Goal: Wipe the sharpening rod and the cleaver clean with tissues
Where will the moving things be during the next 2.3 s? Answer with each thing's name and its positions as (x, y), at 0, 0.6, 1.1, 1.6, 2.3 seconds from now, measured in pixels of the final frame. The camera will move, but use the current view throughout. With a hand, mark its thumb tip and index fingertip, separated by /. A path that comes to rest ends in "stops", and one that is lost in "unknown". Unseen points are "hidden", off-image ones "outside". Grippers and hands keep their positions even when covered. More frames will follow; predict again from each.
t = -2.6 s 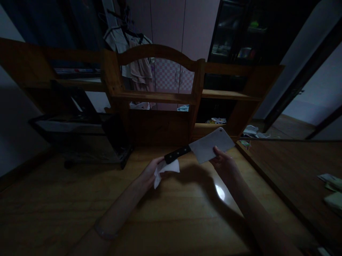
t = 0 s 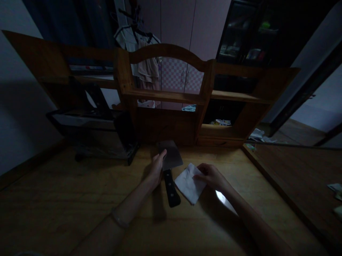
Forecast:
white tissue: (190, 183) (171, 179) (172, 187) (171, 184) (173, 184)
right hand: (195, 176)/(195, 173) (188, 189)/(172, 179) (190, 195)/(170, 186) (188, 194)/(168, 183) (188, 192)/(172, 182)

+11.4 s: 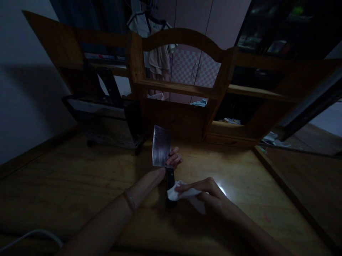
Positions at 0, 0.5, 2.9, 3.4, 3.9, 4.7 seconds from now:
steel cleaver with black handle: (163, 158) (163, 158) (165, 158) (163, 156) (165, 158) (175, 158)
white tissue: (186, 195) hidden (169, 209) (172, 175) (171, 204) (210, 165)

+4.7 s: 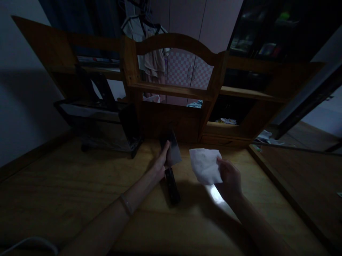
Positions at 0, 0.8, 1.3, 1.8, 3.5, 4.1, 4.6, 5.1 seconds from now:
steel cleaver with black handle: (172, 159) (176, 161) (177, 162) (177, 161) (179, 160) (179, 163) stops
white tissue: (205, 165) (209, 155) (175, 181) (189, 181) (178, 177) (177, 193) (178, 202) (196, 170)
left hand: (168, 143)/(172, 148) (177, 148)/(177, 150) (179, 153)/(177, 151) (179, 155)/(178, 152) (185, 152)/(181, 146) stops
right hand: (215, 163)/(212, 163) (213, 164)/(207, 166) (184, 189)/(173, 189) (200, 171)/(199, 182) (183, 197)/(170, 183) (181, 208)/(181, 218) (183, 214)/(187, 226) (204, 168)/(202, 178)

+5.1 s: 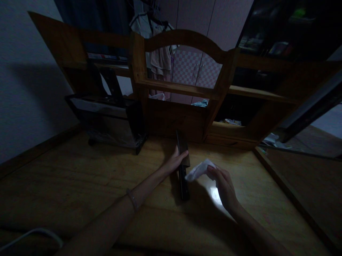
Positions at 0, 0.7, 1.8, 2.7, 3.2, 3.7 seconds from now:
steel cleaver with black handle: (183, 162) (183, 160) (179, 159) (176, 157) (176, 158) hidden
white tissue: (201, 169) (193, 183) (194, 195) (182, 190) (203, 164) (194, 175)
left hand: (189, 151)/(185, 144) (187, 150)/(184, 144) (179, 148)/(178, 146) (172, 145)/(175, 146) (172, 144)/(176, 146) unknown
right hand: (209, 168)/(207, 178) (193, 185)/(197, 198) (196, 187)/(198, 200) (194, 191)/(197, 204) (213, 167)/(208, 175) (205, 176)/(196, 162)

